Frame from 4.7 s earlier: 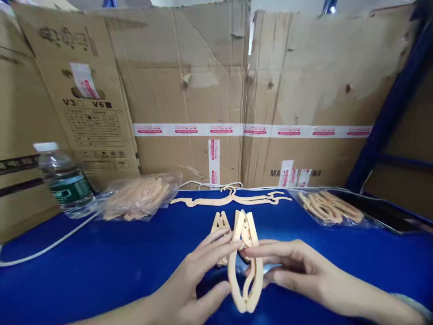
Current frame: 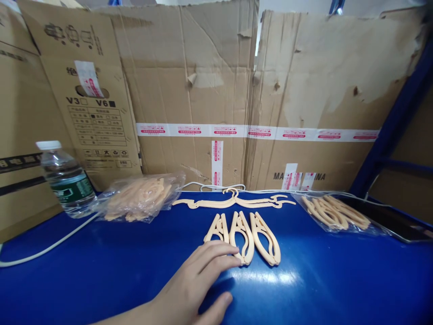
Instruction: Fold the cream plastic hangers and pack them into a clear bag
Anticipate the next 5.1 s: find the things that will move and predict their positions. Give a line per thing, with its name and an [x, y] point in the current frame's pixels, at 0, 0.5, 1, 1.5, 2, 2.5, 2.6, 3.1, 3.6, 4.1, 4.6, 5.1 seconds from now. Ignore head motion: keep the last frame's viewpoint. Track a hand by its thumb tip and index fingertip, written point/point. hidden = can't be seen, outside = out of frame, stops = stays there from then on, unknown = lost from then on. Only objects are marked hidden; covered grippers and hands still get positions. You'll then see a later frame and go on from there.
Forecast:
cream folding hanger: [232, 201] [232, 201] [232, 201] [234, 201] [258, 188] [253, 203] [247, 211] [240, 214] [238, 211] [236, 211] [244, 260] [244, 271]
left hand: [223, 292]/[243, 264] [222, 295]/[244, 268] [222, 294]/[244, 269] [221, 293]/[243, 271] [211, 242]/[216, 227] [204, 228]/[193, 205] [209, 235]/[203, 208] [209, 233]/[214, 224] [208, 234]/[214, 224] [209, 233]/[208, 221] [217, 240]/[209, 220] [219, 242]/[207, 224]

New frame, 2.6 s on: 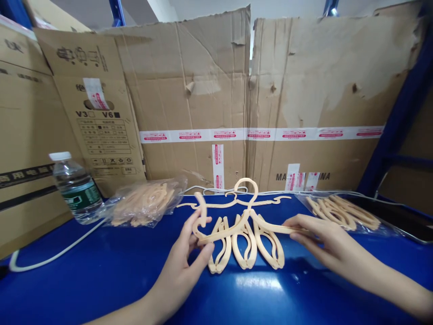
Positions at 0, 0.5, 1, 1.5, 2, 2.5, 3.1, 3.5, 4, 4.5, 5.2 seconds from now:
cream folding hanger: [247, 214] [240, 217] [238, 215] [235, 215] [244, 264] [244, 275] [243, 270] [247, 266] [247, 264] [262, 259] [290, 238]
left hand: [210, 239]/[203, 212] [209, 237]/[215, 228] [209, 238]/[215, 227] [209, 237]/[209, 225] [217, 244]/[209, 224] [219, 246]/[207, 228] [224, 266]/[222, 269] [232, 290]/[243, 263] [229, 285]/[242, 257] [220, 292]/[232, 274] [216, 283]/[231, 262]
right hand: [291, 232]/[285, 233] [302, 232]/[283, 225] [310, 232]/[285, 221] [290, 224]/[283, 216] [283, 229]/[279, 220] [271, 255]/[281, 257] [276, 303]/[253, 268] [279, 308]/[254, 265] [284, 319]/[256, 264] [289, 267]/[263, 244] [292, 251]/[283, 231]

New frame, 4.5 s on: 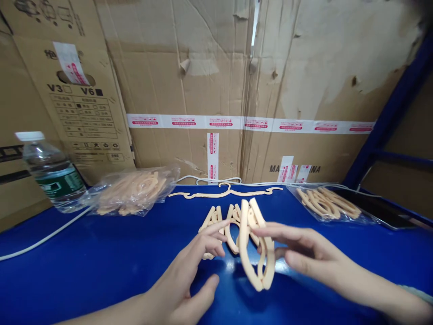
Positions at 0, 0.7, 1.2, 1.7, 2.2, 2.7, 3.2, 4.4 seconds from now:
cream folding hanger: [211, 227] [211, 227] [212, 227] [209, 223] [206, 218] [206, 216] [204, 219] [204, 219]
cream folding hanger: [234, 227] [234, 227] [237, 227] [232, 223] [228, 217] stops
cream folding hanger: [256, 227] [256, 227] [261, 226] [254, 222] [249, 215] [248, 216] [250, 221] hidden
cream folding hanger: [257, 245] [282, 226] [281, 223] [277, 221] [270, 215] [268, 213] [269, 215] hidden
left hand: [213, 277]/[226, 260] [209, 268]/[224, 248] [234, 301]/[242, 246] [229, 296]/[239, 244] [223, 272]/[234, 236] [219, 267]/[231, 236] [217, 265]/[229, 236] [215, 263]/[228, 232]
right hand: [282, 252]/[257, 231] [283, 238]/[274, 220] [289, 294]/[261, 227] [274, 311]/[248, 237] [259, 282]/[240, 225] [267, 277]/[249, 228] [270, 277]/[254, 226] unknown

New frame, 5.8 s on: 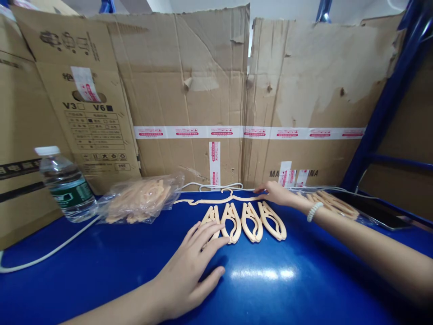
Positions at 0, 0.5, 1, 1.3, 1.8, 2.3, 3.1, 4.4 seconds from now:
cream folding hanger: [231, 198] [235, 192] [261, 174] [251, 193] [234, 210] [234, 209] [243, 262] [242, 253]
left hand: [215, 265]/[234, 237] [213, 260]/[229, 237] [202, 224]/[197, 208] [202, 226]/[189, 204] [211, 235]/[212, 224] [211, 233]/[209, 223] [219, 240]/[206, 220] [232, 276]/[236, 244]
right hand: [258, 196]/[254, 196] [263, 193]/[262, 194] [292, 196]/[291, 192] [287, 211]/[282, 210] [284, 222]/[273, 220] [287, 218]/[273, 203] [270, 227]/[273, 222] [277, 297]/[250, 251]

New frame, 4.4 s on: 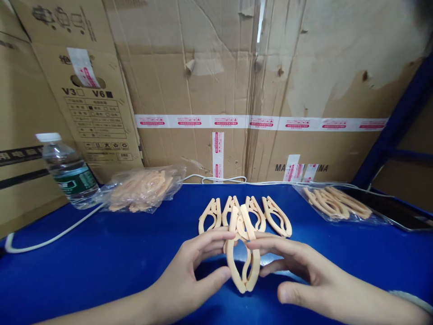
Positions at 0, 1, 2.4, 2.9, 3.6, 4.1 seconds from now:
cream folding hanger: [210, 218] [210, 218] [201, 195] stops
cream folding hanger: [230, 212] [230, 212] [218, 194] stops
cream folding hanger: [254, 215] [254, 215] [237, 194] stops
cream folding hanger: [277, 217] [277, 217] [255, 194] stops
cream folding hanger: [243, 248] [301, 216] [274, 194] [270, 195] stops
clear plastic bag: [145, 182] [145, 182] [145, 182] [145, 182] [149, 181] [200, 180]
left hand: [231, 270]/[237, 238] [226, 277]/[236, 237] [234, 220]/[227, 198] [221, 230]/[226, 217] [167, 189]/[171, 181] [189, 205]/[198, 209]
right hand: [280, 297]/[252, 246] [306, 228]/[293, 215] [243, 222]/[236, 198] [249, 241]/[239, 218] [263, 258]/[245, 229] [266, 237]/[252, 221]

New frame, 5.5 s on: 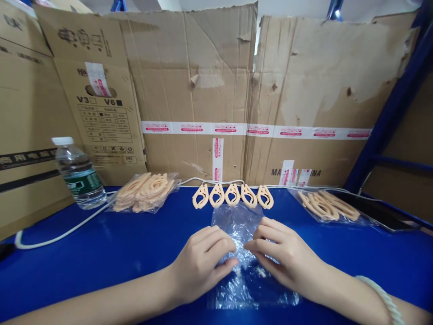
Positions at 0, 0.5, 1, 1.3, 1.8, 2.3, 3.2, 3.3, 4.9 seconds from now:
cream folding hanger: [249, 196] [249, 196] [249, 196] [249, 196] [249, 196] [249, 196] [249, 196] [249, 196] [258, 302]
cream folding hanger: [265, 197] [265, 197] [265, 197] [267, 198] [293, 221] outside [264, 243] [264, 249] [264, 249]
clear plastic bag: [248, 255] [247, 256] [248, 254] [247, 257] [251, 266] [253, 265] [245, 261] [248, 264] [243, 266]
left hand: [235, 255]/[235, 256] [234, 257]/[237, 265] [235, 260]/[243, 264] [234, 262]/[245, 265] [237, 281]/[247, 277] [239, 284]/[251, 277] [242, 282]/[253, 277] [241, 282]/[253, 279] [231, 276]/[243, 272]
right hand: [256, 248]/[247, 254] [256, 252]/[249, 259] [273, 196]/[262, 193] [277, 198]/[260, 193] [314, 218]/[298, 212] outside [257, 281]/[265, 287] [257, 250]/[263, 253] outside

